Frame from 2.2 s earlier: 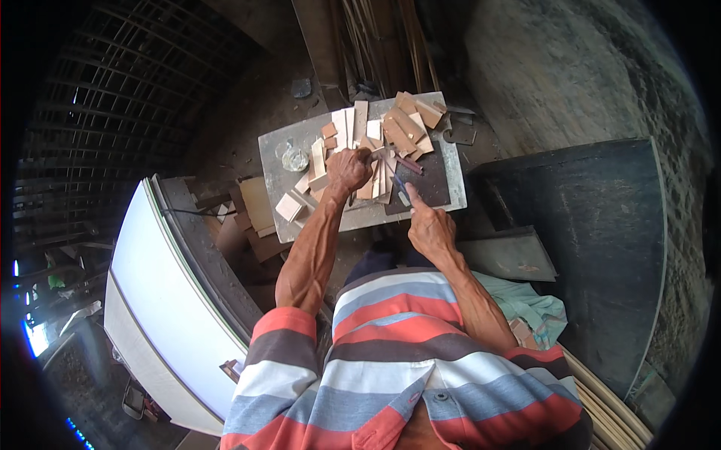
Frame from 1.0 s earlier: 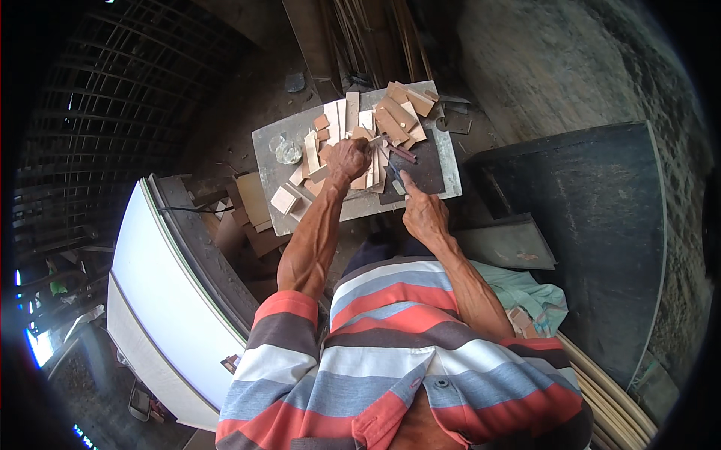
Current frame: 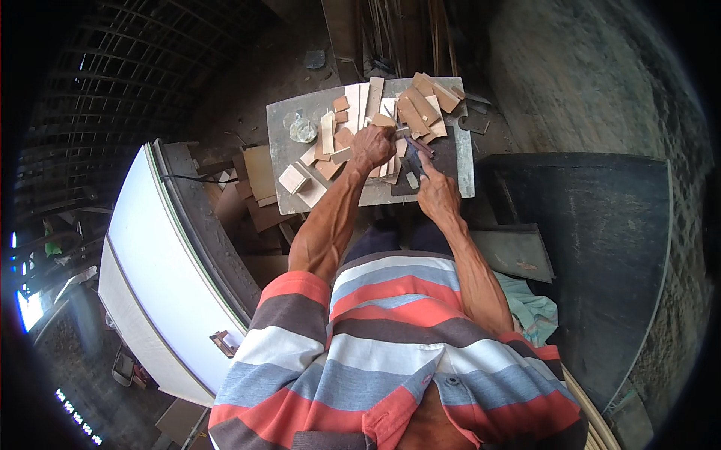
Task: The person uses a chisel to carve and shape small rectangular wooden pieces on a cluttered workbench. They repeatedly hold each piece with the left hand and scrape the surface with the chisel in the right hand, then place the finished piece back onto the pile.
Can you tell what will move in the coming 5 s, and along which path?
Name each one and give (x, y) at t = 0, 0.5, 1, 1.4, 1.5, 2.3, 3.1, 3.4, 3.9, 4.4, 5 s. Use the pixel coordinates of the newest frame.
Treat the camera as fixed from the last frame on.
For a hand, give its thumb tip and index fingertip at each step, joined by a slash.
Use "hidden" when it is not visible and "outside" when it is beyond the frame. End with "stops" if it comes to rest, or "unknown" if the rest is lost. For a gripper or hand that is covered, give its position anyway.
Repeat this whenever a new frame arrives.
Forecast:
blue-handled small hand saw: (410, 142) (412, 151) (413, 153) (420, 170) (421, 171) (417, 163) (425, 172) (423, 166) (428, 166) (420, 163) (409, 148)
right hand: (424, 181)/(423, 156) (425, 186)/(423, 161) (425, 197)/(425, 168) (433, 200)/(432, 176) (434, 200)/(433, 175) (439, 209)/(436, 181) (440, 216)/(438, 188) (439, 207)/(437, 178) (441, 211)/(441, 181) (436, 210)/(434, 176) (429, 200)/(425, 165)

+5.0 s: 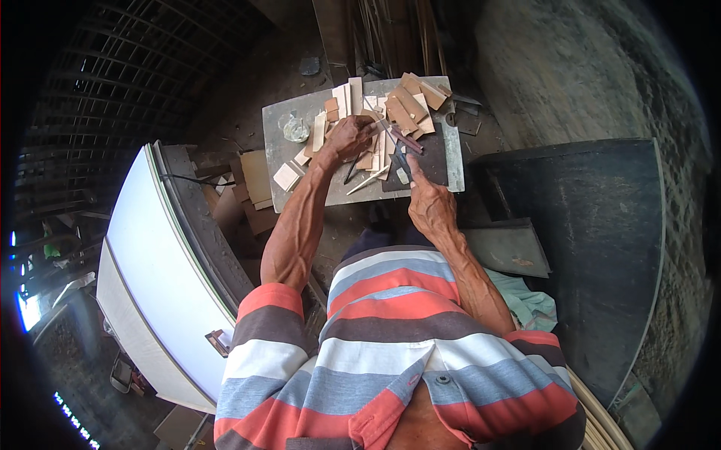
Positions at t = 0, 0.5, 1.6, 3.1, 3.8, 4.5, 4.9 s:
left hand: (374, 127)/(374, 126) (376, 125)/(373, 126) (370, 131)/(367, 135) (374, 137)/(369, 141) (371, 127)/(371, 130) (376, 132)/(370, 135) (374, 140)/(370, 142)
right hand: (417, 191)/(412, 157) (417, 187)/(413, 155) (415, 187)/(412, 154) (411, 175)/(406, 141) (413, 186)/(406, 151) (416, 187)/(408, 154) (418, 194)/(411, 163)

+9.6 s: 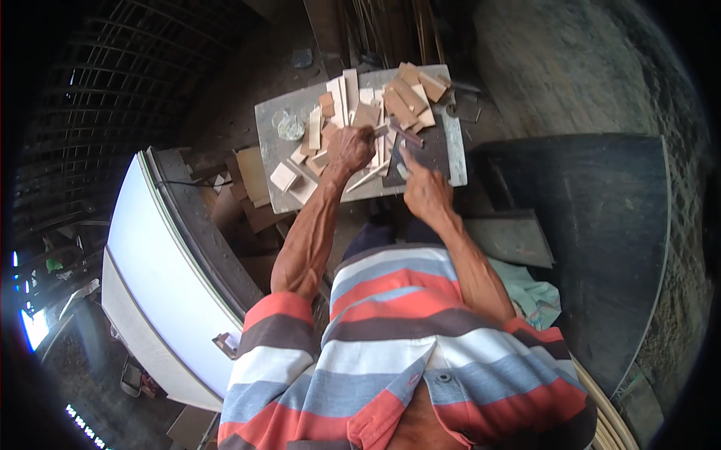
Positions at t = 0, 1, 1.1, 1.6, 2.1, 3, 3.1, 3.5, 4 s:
blue-handled small hand saw: (398, 143) (400, 145) (395, 158) (399, 146) (397, 155) (427, 159) (435, 159) (454, 172) (463, 190)
long pale wooden strip: (349, 146) (355, 142) (348, 149) (352, 145) (346, 142) (350, 136) (349, 134) stops
left hand: (371, 137)/(369, 138) (376, 134)/(372, 137) (370, 138)/(368, 141) (370, 136)/(368, 138) (368, 136)/(365, 137) (367, 129)/(368, 122) (366, 134)/(368, 123) (392, 142)/(388, 130) (401, 150)/(404, 136)
right hand: (411, 188)/(405, 159) (415, 183)/(409, 154) (415, 193)/(409, 164) (411, 188)/(407, 158) (417, 195)/(411, 165) (443, 201)/(444, 184) (449, 203)/(449, 190) (459, 217)/(460, 206) (460, 234)/(460, 225)

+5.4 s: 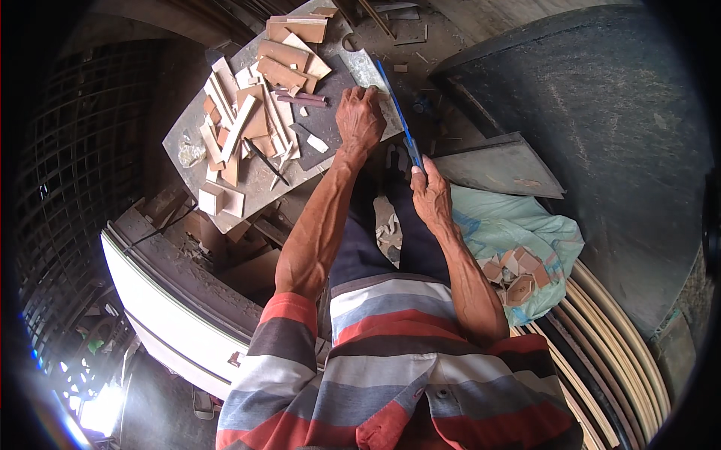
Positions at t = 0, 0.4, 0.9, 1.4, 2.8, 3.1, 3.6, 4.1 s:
small wooden offcut: (371, 90) (378, 89) (378, 92) (376, 93) (379, 86) stops
left hand: (376, 102)/(376, 95) (378, 98)/(378, 89) (381, 95)/(375, 95) (378, 93)/(372, 91) (383, 90)/(376, 86) stops
right hand: (415, 169)/(417, 158) (414, 170)/(419, 152) (412, 171)/(417, 144) (409, 175)/(409, 147) (405, 162)/(404, 134) (406, 166)/(408, 137) (408, 164)/(410, 137) (408, 162)/(412, 133)

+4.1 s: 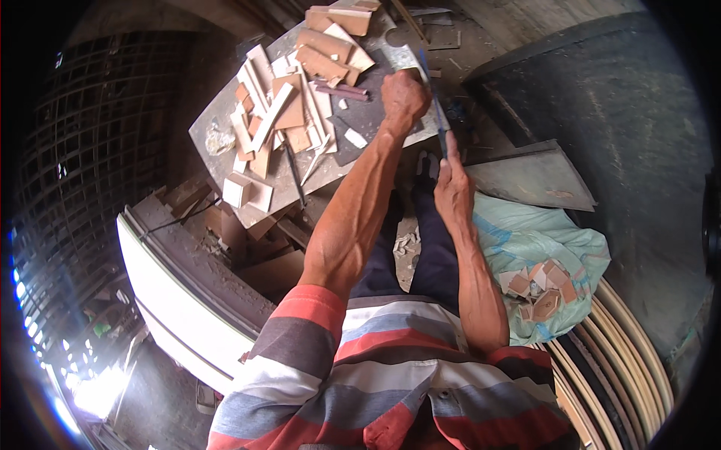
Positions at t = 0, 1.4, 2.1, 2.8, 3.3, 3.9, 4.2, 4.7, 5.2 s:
blue-handled small hand saw: (435, 105) (436, 119) (436, 115) (431, 90) (435, 105) (463, 127) (435, 114) (434, 123) (432, 110)
right hand: (447, 164)/(453, 133) (444, 188)/(450, 160) (441, 180)/(450, 151) (438, 150)/(447, 119) (447, 166)/(454, 135) (466, 195)/(475, 165) (443, 177)/(449, 147) (437, 182)/(444, 153) (437, 167)/(446, 135)

